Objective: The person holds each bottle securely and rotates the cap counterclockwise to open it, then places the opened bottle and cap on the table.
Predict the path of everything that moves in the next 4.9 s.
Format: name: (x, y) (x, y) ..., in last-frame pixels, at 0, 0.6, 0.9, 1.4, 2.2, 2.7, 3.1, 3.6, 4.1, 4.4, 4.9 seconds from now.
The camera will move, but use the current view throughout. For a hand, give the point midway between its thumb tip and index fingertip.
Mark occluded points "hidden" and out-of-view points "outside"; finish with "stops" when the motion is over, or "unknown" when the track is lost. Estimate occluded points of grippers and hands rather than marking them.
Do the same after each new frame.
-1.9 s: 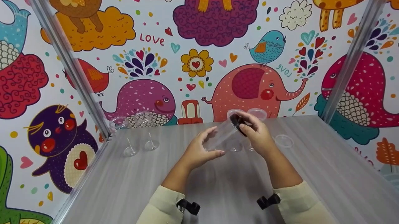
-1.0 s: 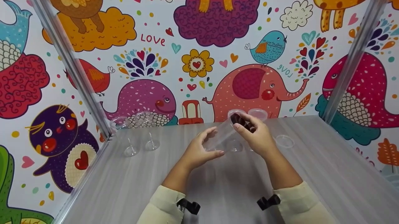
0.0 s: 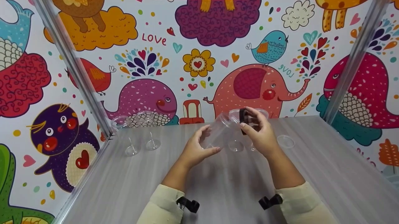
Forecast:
clear plastic bottle: (216, 131) (198, 127) (180, 126) (171, 130) stops
black cap with white liner: (244, 121) (248, 120) (260, 116) (282, 115) (304, 131) (308, 140) (305, 140) stops
left hand: (215, 140) (195, 134) (180, 135) (171, 139) (167, 140) (167, 140) (166, 140) (165, 142) (168, 148) (175, 149) (201, 147)
right hand: (243, 119) (252, 119) (265, 117) (289, 115) (309, 132) (314, 140) (312, 144) (313, 143) (309, 128) (300, 120) (281, 115)

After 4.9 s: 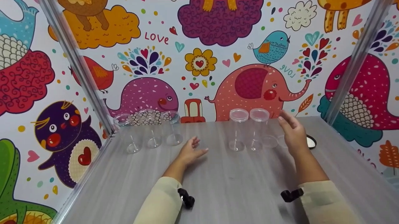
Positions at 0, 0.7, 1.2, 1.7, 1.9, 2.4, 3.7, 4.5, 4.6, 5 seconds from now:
clear plastic bottle: (237, 133) (237, 133) (237, 132) (237, 130) (235, 131) (221, 127) (208, 135) stops
clear plastic cap: (239, 114) (239, 114) (239, 114) (239, 115) (238, 114) (226, 112) (223, 124) stops
left hand: (201, 146) (227, 143) (232, 139) (235, 139) (235, 139) (219, 136) (202, 143) stops
right hand: (281, 115) (260, 113) (254, 114) (254, 115) (253, 116) (246, 118) (223, 125) stops

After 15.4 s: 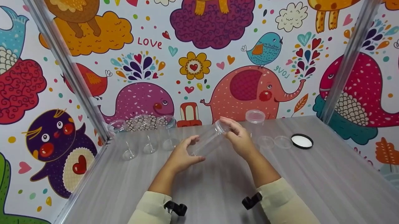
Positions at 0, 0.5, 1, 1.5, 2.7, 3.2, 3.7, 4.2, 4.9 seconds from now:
clear plastic bottle: (206, 139) (206, 140) (206, 139) (206, 140) (206, 140) (206, 140) (202, 138) (190, 136) (187, 136)
clear plastic cap: (221, 128) (222, 128) (221, 128) (221, 128) (221, 128) (222, 128) (226, 125) (225, 129) (248, 132)
left hand: (202, 149) (203, 150) (203, 150) (202, 150) (203, 149) (203, 150) (198, 149) (190, 147) (188, 146)
right hand: (222, 128) (221, 128) (222, 129) (223, 127) (223, 128) (221, 128) (226, 125) (225, 128) (249, 132)

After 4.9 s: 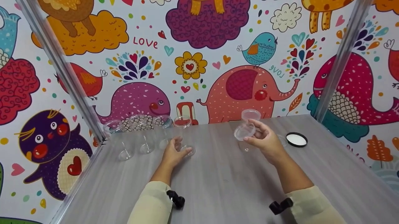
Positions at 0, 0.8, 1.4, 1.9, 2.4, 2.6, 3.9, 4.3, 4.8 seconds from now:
clear plastic cap: (244, 131) (283, 132) (296, 144) (297, 152) (297, 154) (297, 153) hidden hidden (300, 155)
right hand: (246, 131) (288, 132) (299, 145) (300, 153) (300, 157) (300, 157) (270, 127) (257, 122) (250, 121)

